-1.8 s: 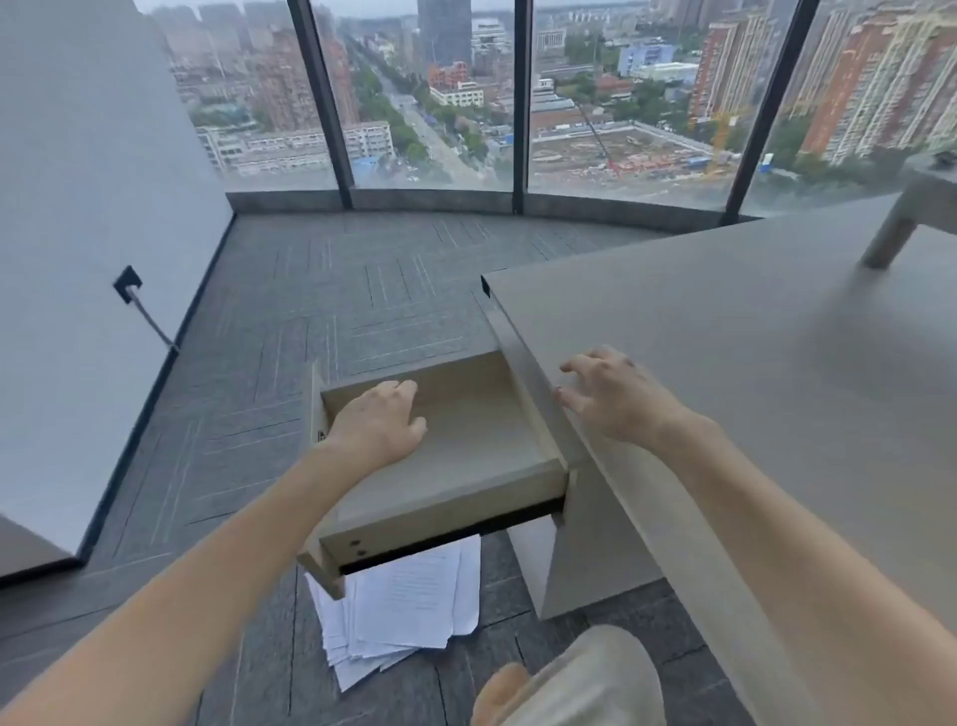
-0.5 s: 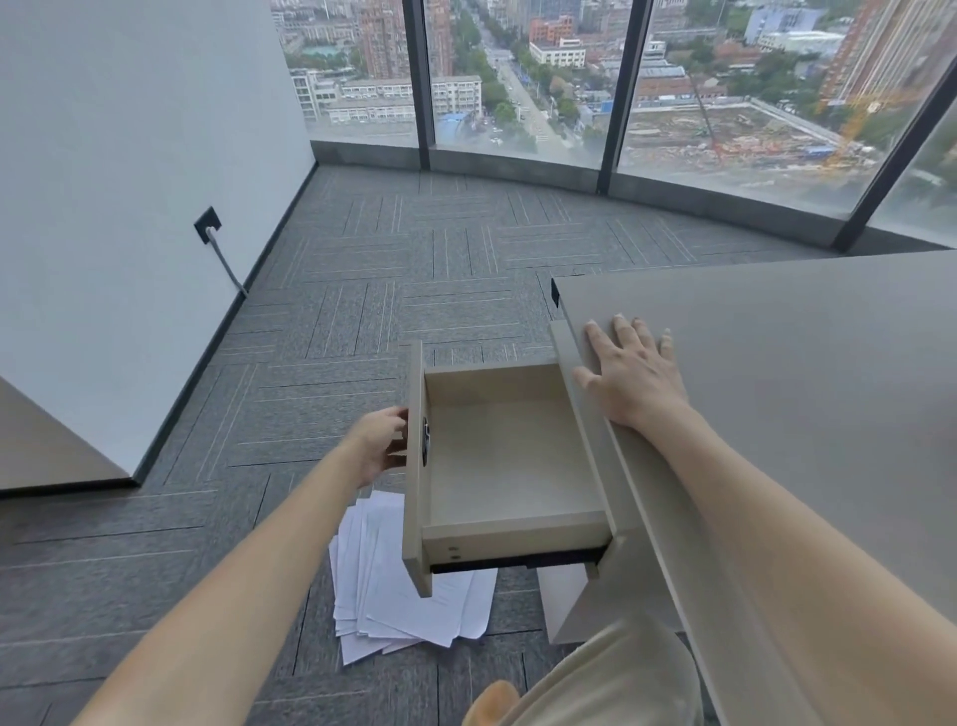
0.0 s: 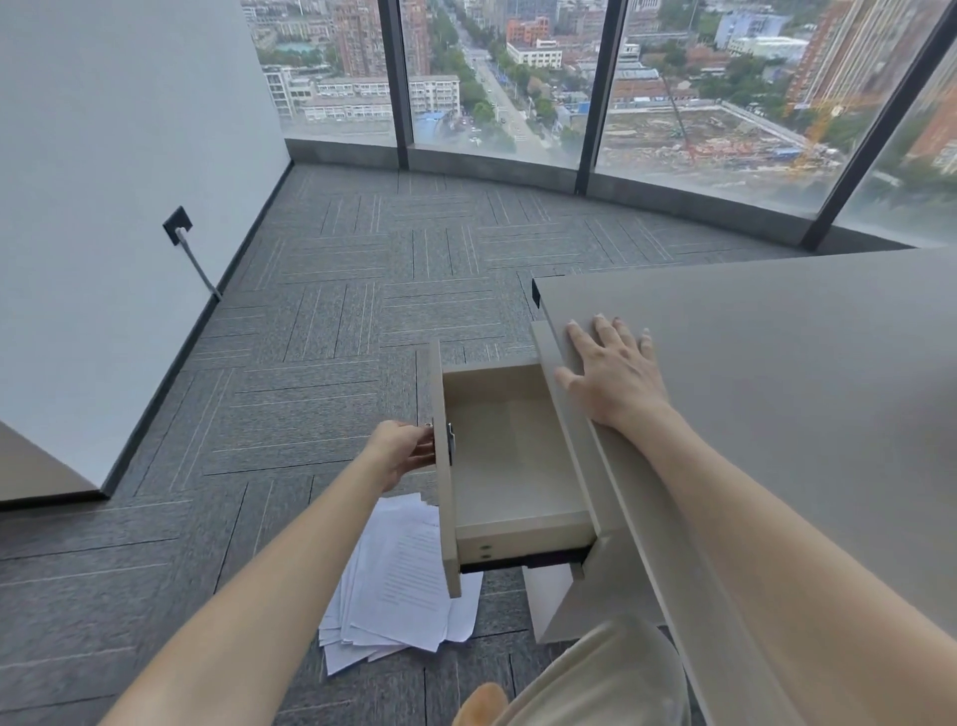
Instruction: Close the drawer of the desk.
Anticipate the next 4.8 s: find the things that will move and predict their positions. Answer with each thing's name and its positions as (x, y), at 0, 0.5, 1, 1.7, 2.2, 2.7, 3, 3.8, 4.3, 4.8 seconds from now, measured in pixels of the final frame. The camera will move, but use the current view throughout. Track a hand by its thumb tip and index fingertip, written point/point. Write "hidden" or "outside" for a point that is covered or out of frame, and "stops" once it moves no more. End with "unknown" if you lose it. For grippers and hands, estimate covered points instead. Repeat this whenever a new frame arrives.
beige desk drawer: (505, 461) (529, 456) (544, 458) (557, 447) stops
left hand: (436, 432)/(434, 434) (491, 427)/(487, 431) (524, 425)/(520, 430) (548, 420)/(542, 423) (545, 420)/(544, 422) (540, 425)/(541, 425) (535, 425)/(542, 421) (516, 382)/(510, 423) (475, 326)/(460, 357) (423, 330)/(406, 361)
right hand: (559, 367)/(573, 321) (560, 367)/(575, 325) (562, 361)/(577, 323) (560, 361)/(576, 322) (561, 361)/(575, 323) (559, 363)/(575, 322) (561, 362)/(575, 323) (560, 363)/(579, 324) (545, 323)/(555, 337) (487, 313)/(502, 331)

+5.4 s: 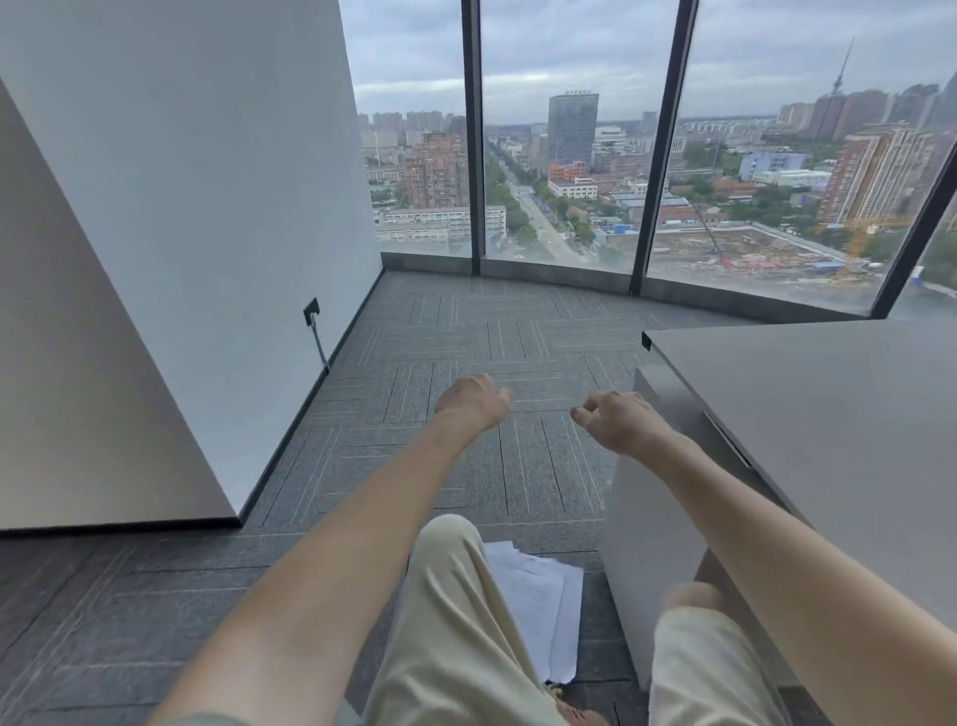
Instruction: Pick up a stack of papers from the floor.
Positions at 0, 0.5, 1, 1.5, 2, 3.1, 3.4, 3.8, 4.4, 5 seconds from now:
stack of white printed papers: (520, 606) (520, 606) (520, 606) (520, 606) (520, 606) (510, 595) (508, 593) (500, 593) (506, 589) (505, 586)
left hand: (503, 389)/(485, 403) (459, 459)/(442, 470) (444, 523)/(432, 529) (447, 580)/(435, 587) (445, 609)/(424, 611) (468, 610)/(462, 602) (467, 611)/(450, 610) (468, 610)/(449, 610) (476, 611)/(457, 613) (488, 600)/(472, 616)
right hand: (573, 407)/(588, 421) (522, 451)/(544, 472) (515, 520)/(524, 518) (518, 575)/(527, 585) (536, 606)/(561, 591) (521, 601)/(549, 588) (537, 595)/(557, 594) (522, 600)/(544, 593) stops

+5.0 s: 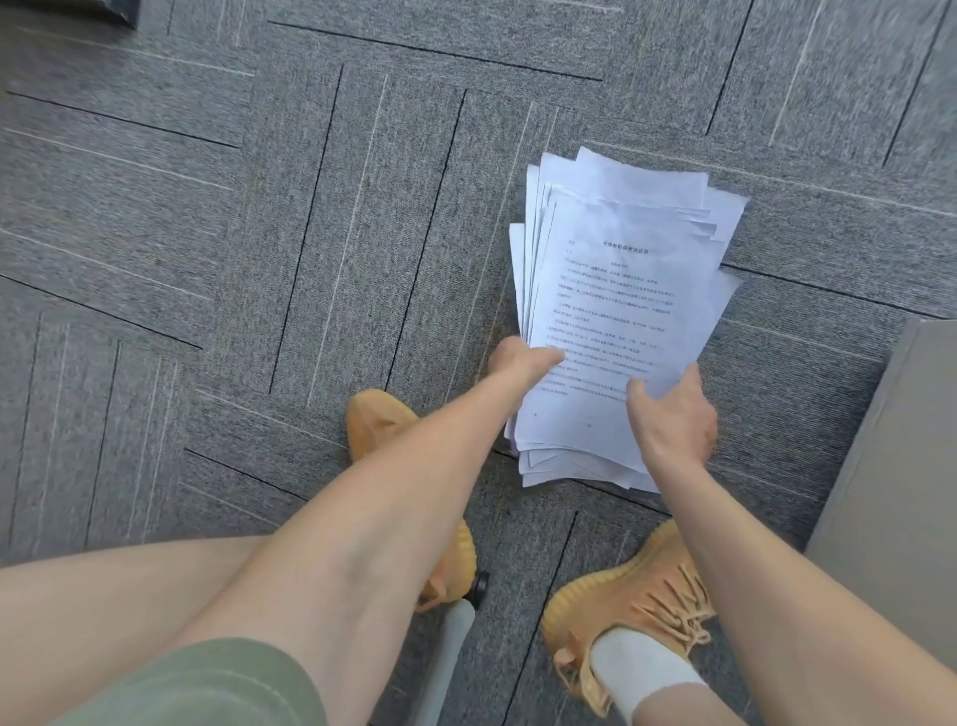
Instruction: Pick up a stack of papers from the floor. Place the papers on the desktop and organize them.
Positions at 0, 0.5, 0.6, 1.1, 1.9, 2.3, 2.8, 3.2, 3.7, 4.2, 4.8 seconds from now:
stack of white printed papers: (618, 319) (598, 327) (595, 308) hidden hidden hidden hidden hidden hidden hidden hidden
left hand: (566, 353)/(531, 350) (548, 352)/(548, 328) (537, 331)/(540, 304) unknown
right hand: (640, 379)/(688, 371) (659, 353)/(666, 377) (664, 333)/(666, 342) unknown

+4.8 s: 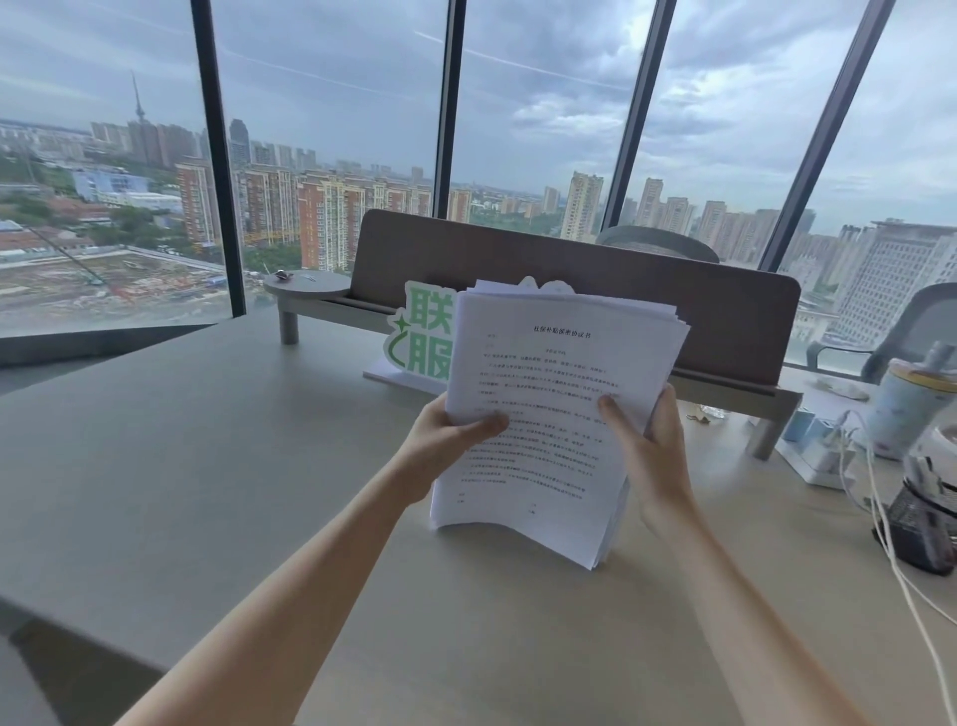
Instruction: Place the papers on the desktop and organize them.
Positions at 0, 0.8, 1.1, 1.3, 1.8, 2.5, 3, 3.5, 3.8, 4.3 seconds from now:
stack of white printed papers: (550, 419) (545, 414) (535, 406) (524, 400) (494, 412) (389, 422) (266, 427) (200, 411) (198, 394) (205, 383)
left hand: (506, 423)/(501, 401) (500, 437)/(501, 428) (489, 442)/(489, 433) (481, 439)/(483, 433) (452, 456)/(455, 452) (316, 418)/(339, 425) (195, 412)/(214, 419) (127, 401)/(141, 411) (123, 383)/(140, 375) (130, 365)/(151, 366)
right hand: (602, 400)/(619, 380) (591, 424)/(598, 404) (577, 442)/(582, 422) (566, 445)/(572, 423) (547, 446)/(546, 433) (472, 447)/(446, 438) (342, 433)/(323, 429) (272, 404)/(259, 398) (265, 390)/(250, 389) (249, 389)/(243, 387)

